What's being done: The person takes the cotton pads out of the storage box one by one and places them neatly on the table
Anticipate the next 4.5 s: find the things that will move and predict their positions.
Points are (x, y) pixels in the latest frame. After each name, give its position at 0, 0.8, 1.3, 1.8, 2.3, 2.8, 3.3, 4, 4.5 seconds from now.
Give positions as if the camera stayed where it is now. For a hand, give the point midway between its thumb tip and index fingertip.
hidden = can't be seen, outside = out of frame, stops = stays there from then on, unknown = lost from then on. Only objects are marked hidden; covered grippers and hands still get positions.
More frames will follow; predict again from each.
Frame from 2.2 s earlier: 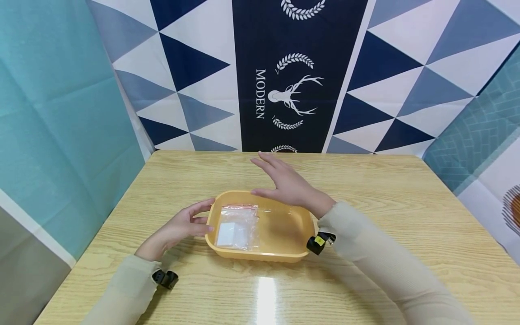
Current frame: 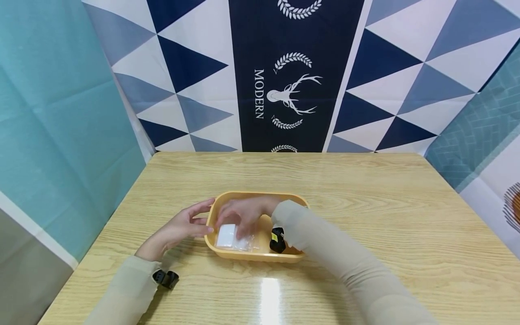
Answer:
cotton pad in clear zip bag: (231, 235) (229, 230) (230, 226) (235, 223) (244, 220) (260, 219) (278, 216) (306, 214) (318, 214)
right hand: (234, 235) (233, 230) (234, 225) (239, 223) (248, 219) (265, 217) (282, 215) (311, 212) (322, 211)

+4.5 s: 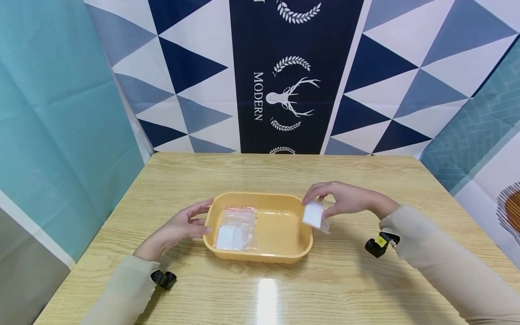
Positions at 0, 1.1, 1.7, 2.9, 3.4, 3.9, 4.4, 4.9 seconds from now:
cotton pad in clear zip bag: (315, 215) (327, 220) (324, 221) (320, 225) stops
right hand: (319, 212) (332, 217) (328, 220) (330, 211) (325, 207) (315, 202) (302, 200) (291, 201)

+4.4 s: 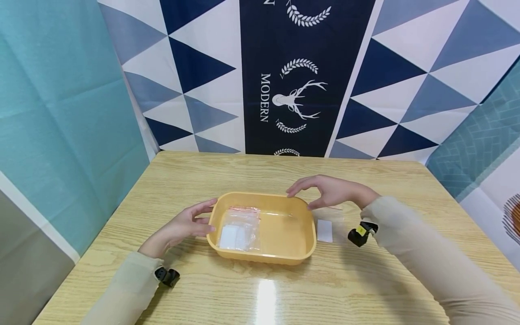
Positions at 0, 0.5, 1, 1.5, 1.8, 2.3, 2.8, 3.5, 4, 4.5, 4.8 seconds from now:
right hand: (307, 203) (296, 204) (282, 203) (270, 205) (262, 208) (250, 213) (239, 224) (237, 237) (236, 238) (236, 234) (240, 229)

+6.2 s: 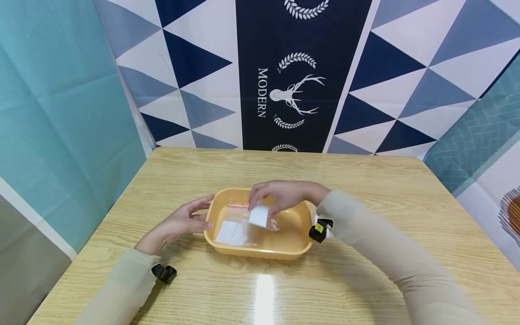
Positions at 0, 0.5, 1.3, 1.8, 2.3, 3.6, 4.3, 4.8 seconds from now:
cotton pad in clear zip bag: (261, 216) (270, 215) (290, 212) (305, 214) (318, 218) (344, 231) (356, 231) (355, 230)
right hand: (267, 216) (276, 216) (296, 212) (310, 215) (324, 218) (349, 231) (363, 232) (362, 231)

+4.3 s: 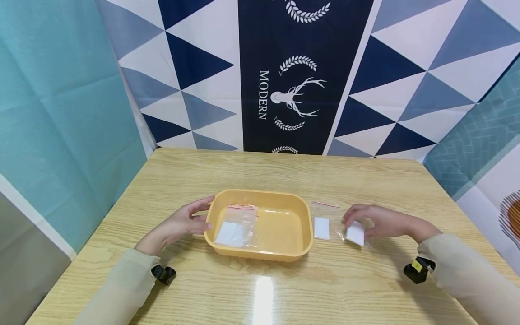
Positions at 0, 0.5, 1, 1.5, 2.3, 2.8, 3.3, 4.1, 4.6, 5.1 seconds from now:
cotton pad in clear zip bag: (356, 233) (353, 232) (352, 232) (347, 226) stops
right hand: (363, 234) (362, 233) (362, 232) (360, 221) (336, 212) (315, 207) (296, 202) (266, 200) (251, 206) (240, 212)

